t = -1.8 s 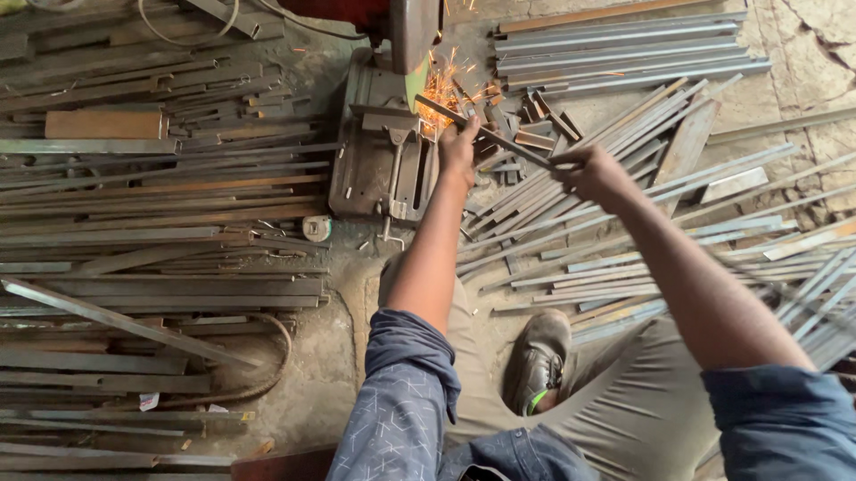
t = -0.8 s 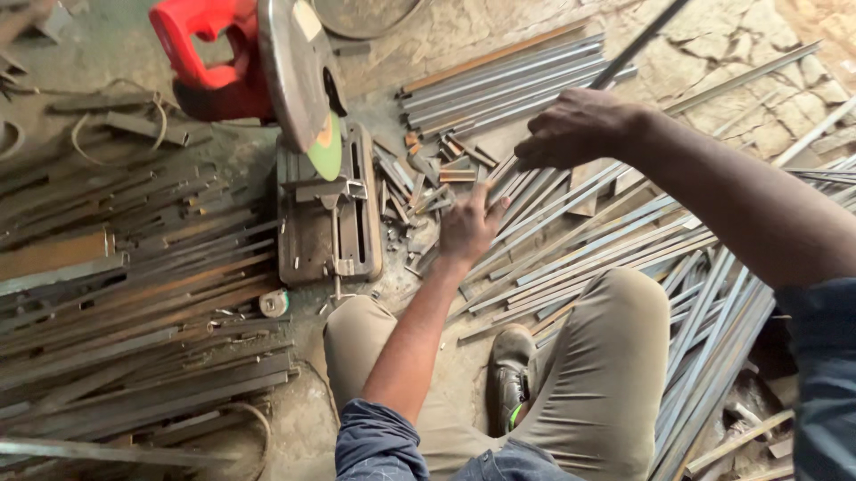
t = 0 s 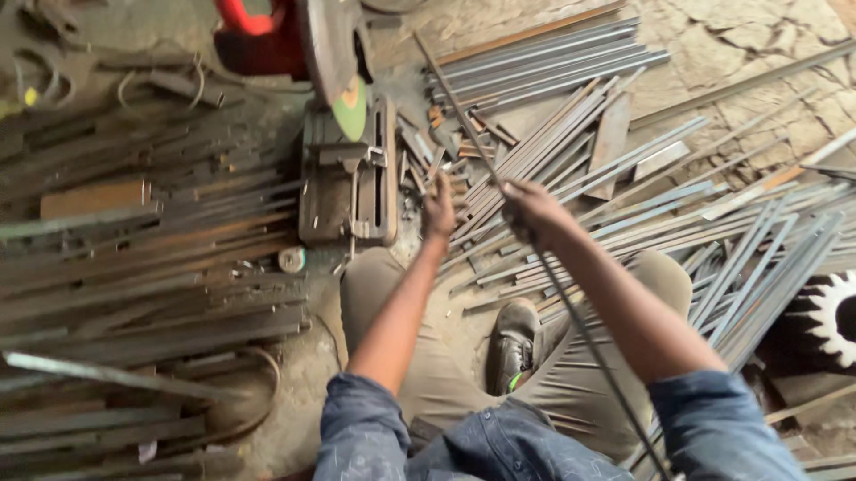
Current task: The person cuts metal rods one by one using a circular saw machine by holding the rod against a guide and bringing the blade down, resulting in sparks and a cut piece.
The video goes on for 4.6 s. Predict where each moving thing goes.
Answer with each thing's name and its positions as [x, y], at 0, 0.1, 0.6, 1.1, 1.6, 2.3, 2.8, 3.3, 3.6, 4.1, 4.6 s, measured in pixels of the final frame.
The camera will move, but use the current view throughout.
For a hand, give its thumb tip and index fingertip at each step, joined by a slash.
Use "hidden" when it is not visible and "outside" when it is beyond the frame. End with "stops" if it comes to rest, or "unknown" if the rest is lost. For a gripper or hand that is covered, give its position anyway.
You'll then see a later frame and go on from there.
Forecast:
long thin square steel rod: [532, 238] [507, 261] [476, 257] [469, 255] [521, 224] [564, 97] [583, 157] [672, 339] [731, 346] hidden hidden
left hand: [442, 179]/[462, 188] [417, 164]/[432, 167] [413, 154]/[421, 157] [403, 157]/[414, 159] [410, 134]/[418, 141] [424, 109]/[422, 117] [424, 102]/[428, 108] [480, 212]/[470, 205] [477, 238]/[465, 220] [484, 242]/[478, 229] [514, 228]/[498, 248]
right hand: [506, 185]/[493, 183] [481, 213]/[469, 215] [458, 231]/[458, 240] [456, 230]/[452, 232] [493, 208]/[488, 206] [534, 107]/[537, 104] [560, 168]/[558, 152] [662, 315]/[664, 319] [717, 331]/[743, 321] [705, 254]/[732, 237] [693, 125]/[720, 120]

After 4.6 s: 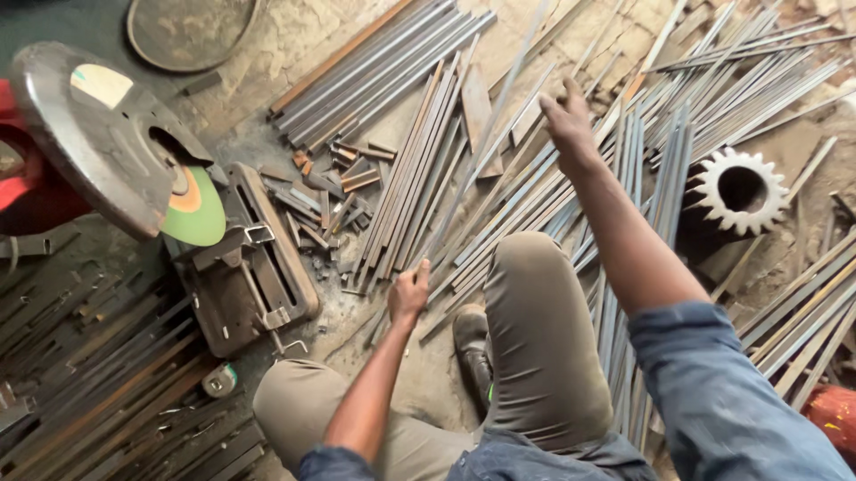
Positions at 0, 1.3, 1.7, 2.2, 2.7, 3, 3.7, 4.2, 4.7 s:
long thin square steel rod: [471, 174] [406, 312] [402, 315] [401, 322] [422, 264] [434, 159] [430, 139] [543, 55] [447, 280]
left hand: [426, 259]/[422, 283] [298, 233]/[286, 234] [276, 237]/[288, 240] [269, 245]/[282, 240] [255, 227]/[265, 228] [263, 205]/[272, 197] [321, 216]/[304, 203] [496, 252]/[514, 246] [291, 244]/[322, 234]
right hand: [543, 93]/[566, 76] [356, 284]/[346, 301] [347, 305]/[351, 302] [344, 304]/[340, 297] [371, 269]/[367, 259] [389, 181]/[388, 174] [383, 170]/[380, 165] [435, 23]/[456, 29] [399, 265]/[399, 273]

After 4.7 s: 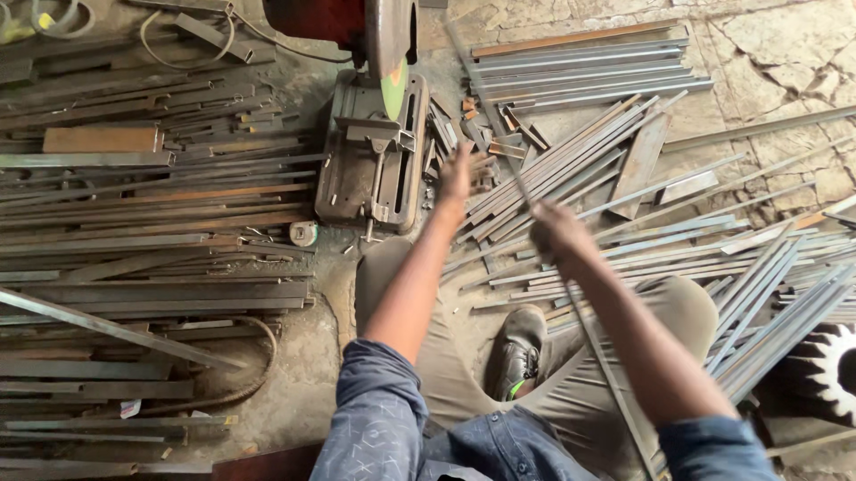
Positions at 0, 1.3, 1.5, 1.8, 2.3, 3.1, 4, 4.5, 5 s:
long thin square steel rod: [555, 254] [505, 265] [543, 238] [604, 165] [610, 128] [618, 340] hidden hidden hidden
long thin square steel rod: [613, 204] [613, 204] [613, 204] [613, 204] [613, 204] [613, 204] [613, 204] [632, 196] [626, 126]
left hand: [465, 145]/[484, 155] [424, 131]/[437, 146] [438, 121]/[448, 136] [457, 111]/[464, 117] [458, 109]/[463, 116] [458, 173]/[471, 197] [494, 263]/[491, 249] [520, 250]/[500, 254] [555, 249]/[559, 269]
right hand: [538, 211]/[531, 218] [484, 236]/[480, 226] [515, 223]/[511, 212] [574, 164]/[573, 163] [581, 129]/[581, 125] [610, 332]/[614, 330] [767, 369]/[800, 361] [695, 228]/[708, 224] [678, 20]/[657, 7]

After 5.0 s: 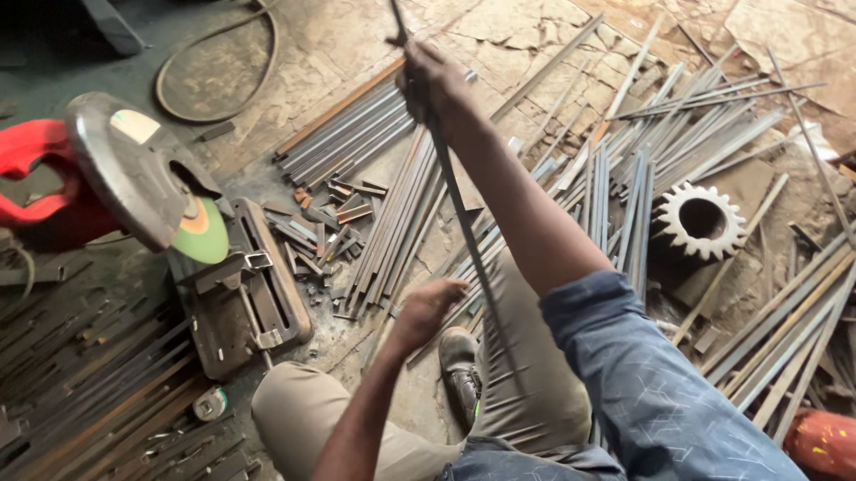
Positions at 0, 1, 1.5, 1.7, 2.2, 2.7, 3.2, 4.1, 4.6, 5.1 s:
long thin square steel rod: [439, 140] [388, 326] [401, 333] [395, 339] [440, 280] [452, 161] [423, 129] [437, 256] [419, 329] [414, 329]
left hand: [439, 280]/[456, 291] [279, 245]/[295, 247] [273, 244]/[292, 250] [270, 250]/[287, 258] [291, 235]/[286, 234] [309, 197]/[301, 202] [349, 214]/[330, 198] [346, 256]/[358, 250] [302, 249]/[304, 244] [300, 251]/[313, 253]
right hand: [411, 51]/[392, 45] [359, 300]/[350, 305] [355, 318]/[352, 301] [353, 310]/[349, 300] [382, 271]/[365, 262] [402, 182]/[394, 175] [384, 168]/[379, 166] [391, 204]/[384, 220] [386, 302]/[378, 320] [384, 312]/[383, 327]

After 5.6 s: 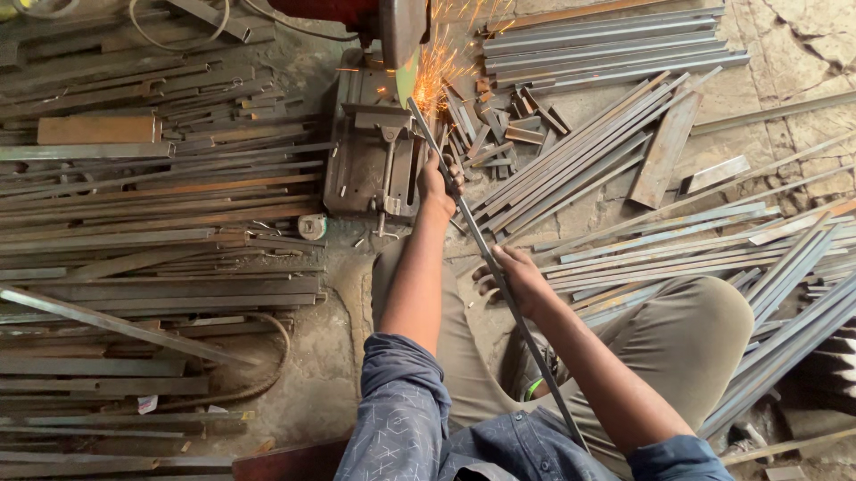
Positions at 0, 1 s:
long thin square steel rod: [500, 278] [637, 124]
left hand: [433, 147]/[448, 159] [479, 93]/[489, 96]
right hand: [491, 253]/[486, 256] [610, 126]/[601, 119]

